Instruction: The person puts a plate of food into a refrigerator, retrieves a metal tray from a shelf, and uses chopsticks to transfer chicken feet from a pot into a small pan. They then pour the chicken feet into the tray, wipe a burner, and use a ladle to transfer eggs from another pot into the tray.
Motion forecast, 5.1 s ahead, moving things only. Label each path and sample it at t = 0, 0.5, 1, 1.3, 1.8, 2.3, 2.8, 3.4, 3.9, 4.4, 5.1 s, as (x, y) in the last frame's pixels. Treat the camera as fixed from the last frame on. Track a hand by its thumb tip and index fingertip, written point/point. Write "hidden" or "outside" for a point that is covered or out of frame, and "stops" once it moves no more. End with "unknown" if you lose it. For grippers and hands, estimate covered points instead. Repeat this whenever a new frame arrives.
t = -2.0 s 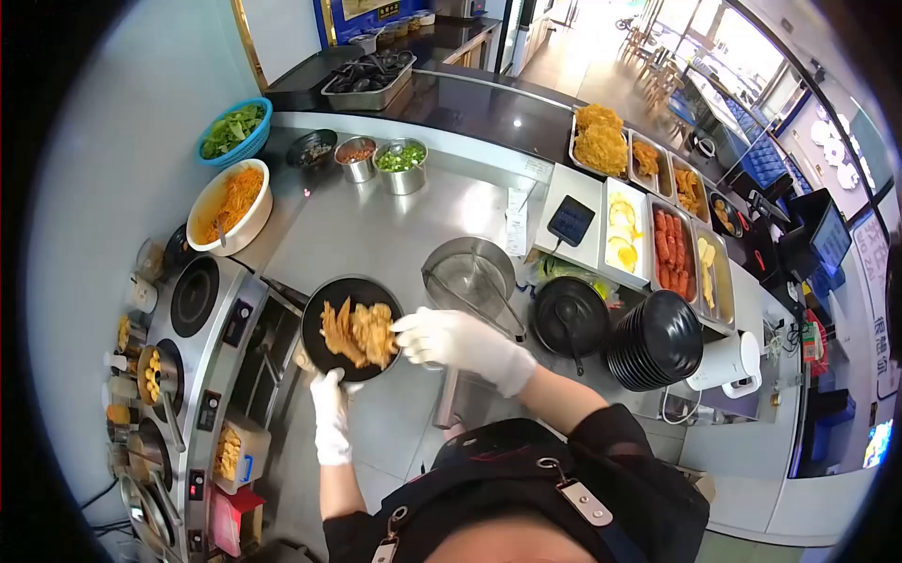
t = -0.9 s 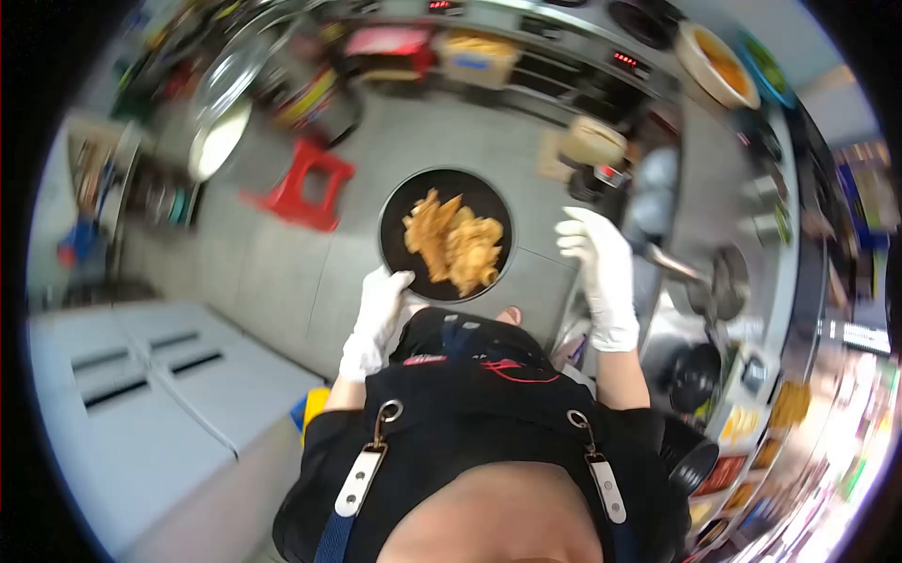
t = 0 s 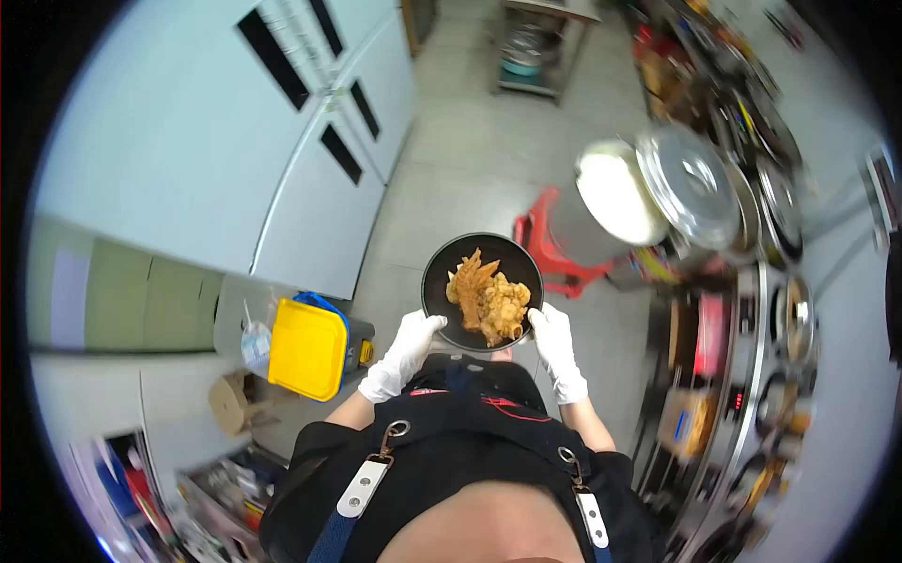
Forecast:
black bowl of chicken feet and meat: (482, 291) (387, 189) (358, 117) (392, 122) (389, 26) (316, 56) (297, 76) (300, 51) hidden hidden hidden
pale blue refrigerator door: (345, 23) (345, 23) outside outside outside outside outside outside (278, 18) (278, 18) hidden
left hand: (441, 320)/(448, 313) (381, 275)/(383, 263) (365, 223)/(362, 215) (397, 222)/(394, 217) (377, 114)/(374, 120) (307, 104)/(308, 108) (290, 121)/(298, 120) (387, 140)/(393, 148) (346, 136)/(350, 137) (451, 45)/(455, 50) (644, 62)/(633, 63)
right hand: (529, 311)/(521, 307) (447, 175)/(440, 183) (328, 39)/(324, 51) (370, 25)/(365, 48) outside (552, 9)/(544, 14) (538, 16)/(527, 23) (421, 34)/(408, 46) (380, 59)/(381, 69) (552, 93)/(546, 100) (649, 115)/(646, 126)

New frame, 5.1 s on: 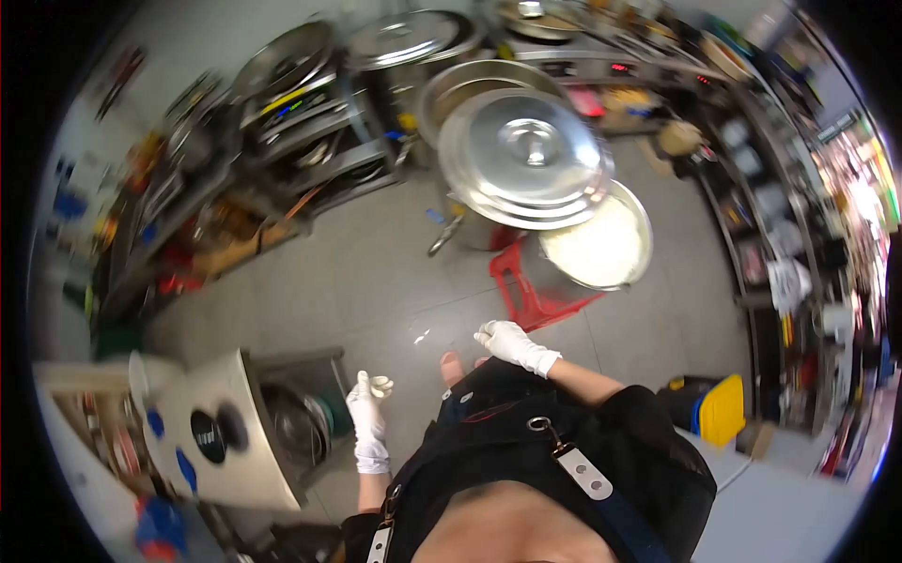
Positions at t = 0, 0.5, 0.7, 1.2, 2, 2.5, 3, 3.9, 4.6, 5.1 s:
metal tongs: hidden hidden hidden hidden hidden hidden hidden (818, 172) (875, 249) (864, 271)
left hand: (360, 372)/(376, 389) (621, 198)/(619, 195) (876, 261)/(871, 232) unknown
right hand: (476, 337)/(483, 332) (743, 293)/(737, 294) unknown

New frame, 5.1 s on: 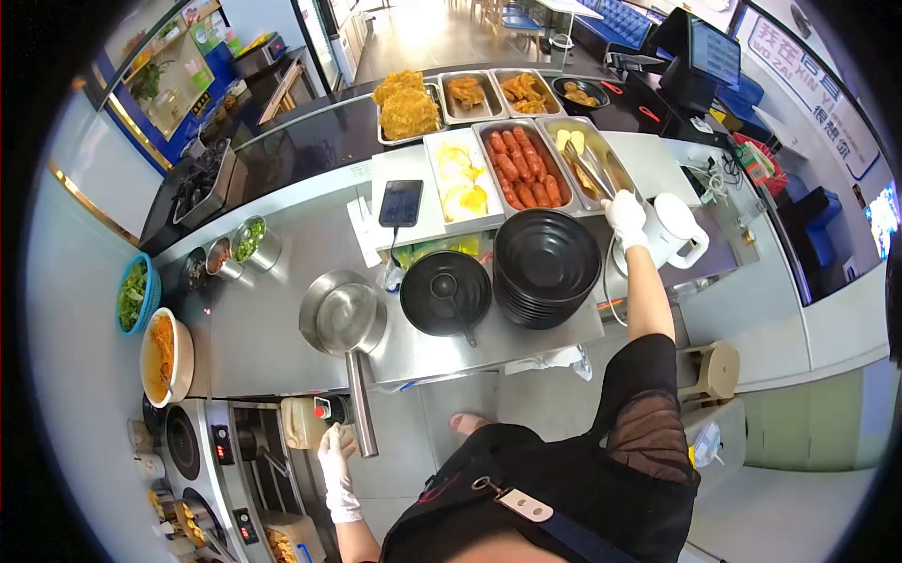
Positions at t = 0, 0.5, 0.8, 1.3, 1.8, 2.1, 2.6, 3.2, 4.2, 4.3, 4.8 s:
metal tongs: (592, 172) (579, 196) hidden hidden hidden hidden hidden hidden hidden hidden hidden
long-handled steel saucepan: (344, 314) (351, 329) (348, 395) outside outside outside outside outside outside outside hidden
pair of long wooden chopsticks: (237, 531) (237, 531) (237, 531) (237, 531) (237, 531) (237, 531) (237, 531) (237, 531) (237, 531) (233, 530) (214, 527)
left hand: (332, 429)/(339, 425) (368, 422)/(370, 425) (388, 514)/(381, 504) outside outside outside outside outside outside outside outside
right hand: (601, 201)/(618, 201) (597, 210)/(610, 197) (415, 314)/(399, 296) (524, 552)/(520, 551) outside outside outside outside unknown

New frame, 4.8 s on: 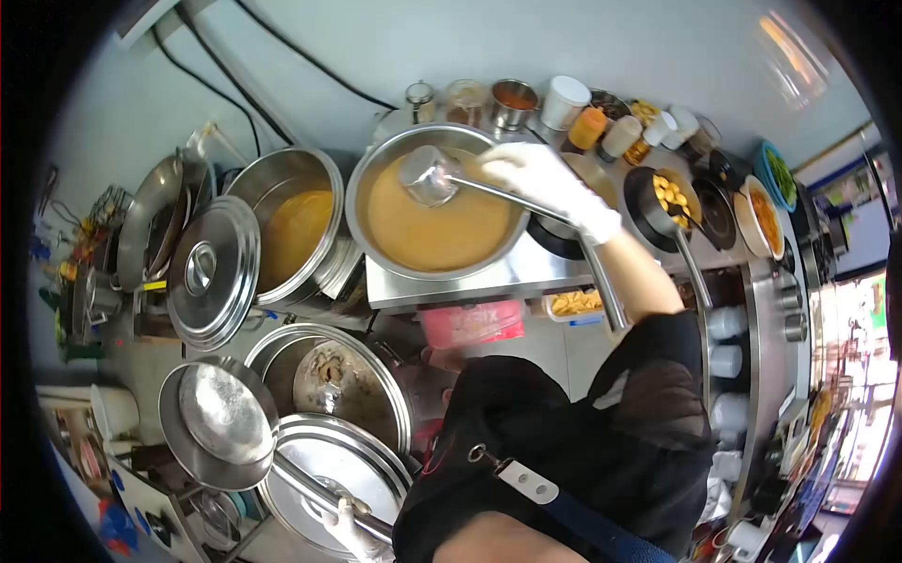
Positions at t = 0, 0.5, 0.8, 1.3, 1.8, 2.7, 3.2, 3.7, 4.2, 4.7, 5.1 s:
long-handled steel saucepan: (220, 422) (266, 415) (262, 436) (250, 449) (247, 437) (249, 406) (254, 381) (254, 362) (255, 356) (259, 360) (264, 367)
pair of long wooden chopsticks: (579, 187) (570, 163) (572, 158) (582, 136) (294, 204) (305, 204) (309, 166) (328, 159) (326, 152) (286, 279) (308, 161)
yellow chicken foot: hidden hidden hidden hidden hidden hidden (261, 232) (275, 227) (267, 226) (202, 370) (269, 385)
left hand: (344, 498)/(330, 484) (388, 516)/(376, 497) (379, 526)/(368, 507) (367, 535)/(355, 520) (352, 504)/(343, 495) (335, 477)/(327, 472) (340, 473)/(331, 465) (337, 452)/(329, 447) (336, 444)/(332, 443) (338, 447)/(336, 441) (347, 455)/(343, 444)
right hand: (493, 171)/(483, 160) (606, 209)/(593, 186) (619, 199)/(606, 178) (479, 107)/(466, 90) (275, 216)/(280, 215) (289, 210)/(290, 209) (290, 165)/(288, 167) (311, 158)/(307, 161) (305, 153)/(302, 157) (230, 328)/(223, 332) (274, 158)/(270, 172)

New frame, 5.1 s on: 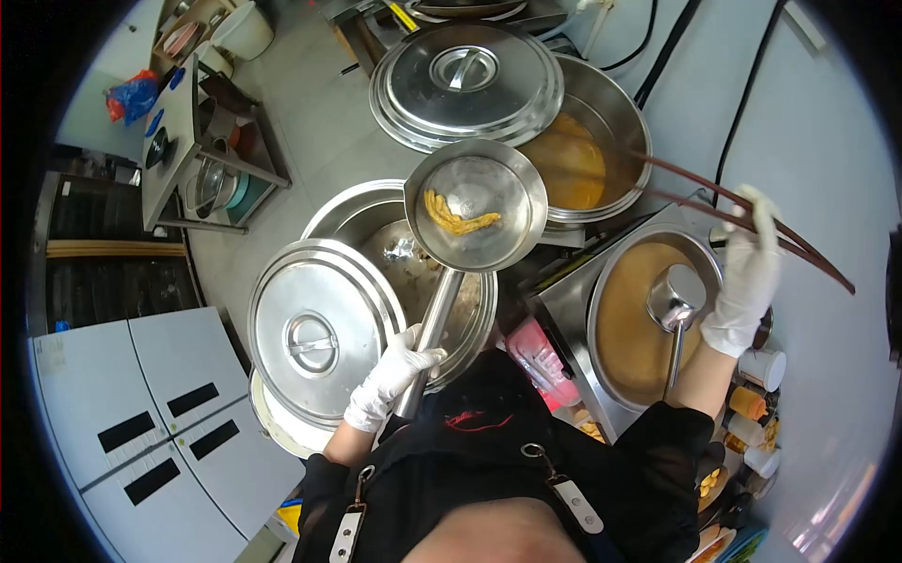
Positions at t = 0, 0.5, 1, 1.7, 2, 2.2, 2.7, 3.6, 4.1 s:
long-handled steel saucepan: (475, 205) (454, 197) (451, 194) (461, 187) (469, 185) (477, 184) (479, 194) (455, 185) (442, 176)
pair of long wooden chopsticks: (747, 218) (657, 139) (604, 129) (651, 123) (677, 141) (693, 158) (715, 261) (626, 146) (618, 127)
yellow chicken foot: (458, 221) (442, 213) (437, 208) (445, 201) (452, 201) (459, 200) (458, 211) (440, 202) (428, 194)
yellow chicken foot: hidden hidden hidden (583, 122) (595, 115) (602, 120) (554, 134) (440, 166) (427, 158)
left hand: (444, 355)/(445, 337) (442, 349)/(443, 328) (449, 344)/(446, 320) (450, 333)/(448, 312) (448, 333)/(448, 316) (451, 332)/(450, 315) (447, 338)/(444, 322) (441, 333)/(439, 314) (434, 319)/(431, 304)
right hand: (762, 202)/(741, 191) (644, 127)/(644, 126) (591, 124)/(595, 128) (645, 111)/(640, 113) (676, 129)/(668, 127) (690, 146)/(681, 143) (692, 267)/(688, 239) (611, 140)/(615, 143) (606, 120)/(605, 122)

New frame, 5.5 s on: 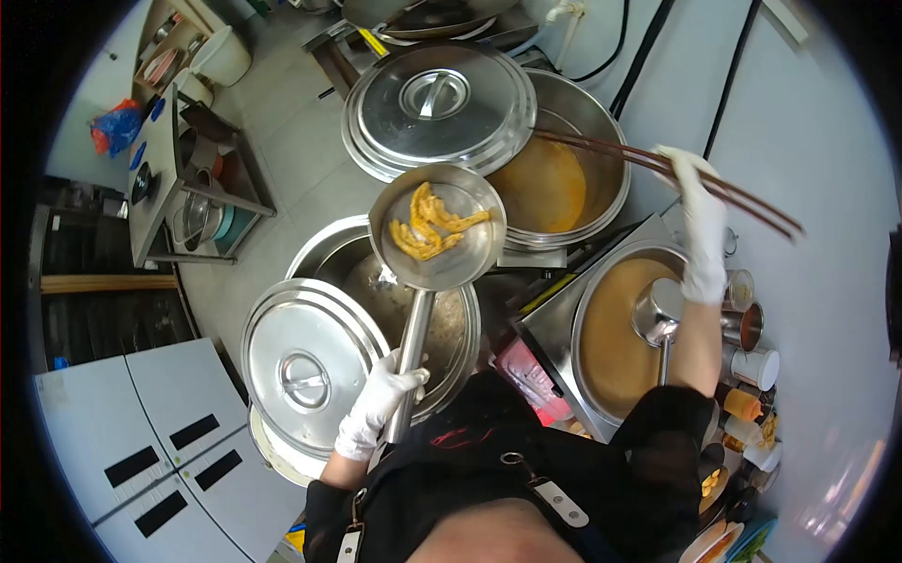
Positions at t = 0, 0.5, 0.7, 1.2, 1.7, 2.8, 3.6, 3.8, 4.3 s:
long-handled steel saucepan: (437, 227) (422, 223) (411, 216) (437, 213) (462, 220) (414, 203) (536, 201) (556, 207) (508, 211)
pair of long wooden chopsticks: (669, 169) (592, 141) (580, 149) (616, 162) (688, 290) hidden (739, 169) (760, 200) (743, 319)
yellow chicken foot: (423, 249) (409, 240) (400, 235) (423, 233) (442, 241) (399, 220) (512, 213) (531, 221) (484, 229)
yellow chicken foot: (419, 217) (406, 206) (395, 201) (422, 198) (443, 209) (398, 187) (535, 181) (552, 189) (496, 199)
yellow chicken foot: (455, 220) (440, 210) (430, 203) (457, 204) (481, 216) (427, 192) (549, 198) (569, 210) (524, 210)
yellow chicken foot: hidden hidden hidden (574, 149) (561, 151) (441, 173) (572, 194) (591, 202) (535, 190)
yellow chicken foot: hidden hidden hidden hidden hidden hidden (664, 152) (706, 157) (537, 239)
left hand: (426, 375)/(425, 358) (424, 373)/(421, 353) (418, 364)/(413, 346) (428, 367)/(426, 348) (439, 364)/(437, 349) (414, 353)/(411, 334) (477, 349)/(479, 330) (488, 355)/(488, 335) (455, 356)/(456, 340)
right hand: (677, 154)/(663, 152) (579, 133)/(581, 135) (575, 139)/(576, 142) (602, 157)/(599, 157) (664, 262)/(658, 243) (562, 146)/(568, 149) (723, 150)/(715, 152) (770, 195)/(756, 184) (712, 290)/(703, 279)

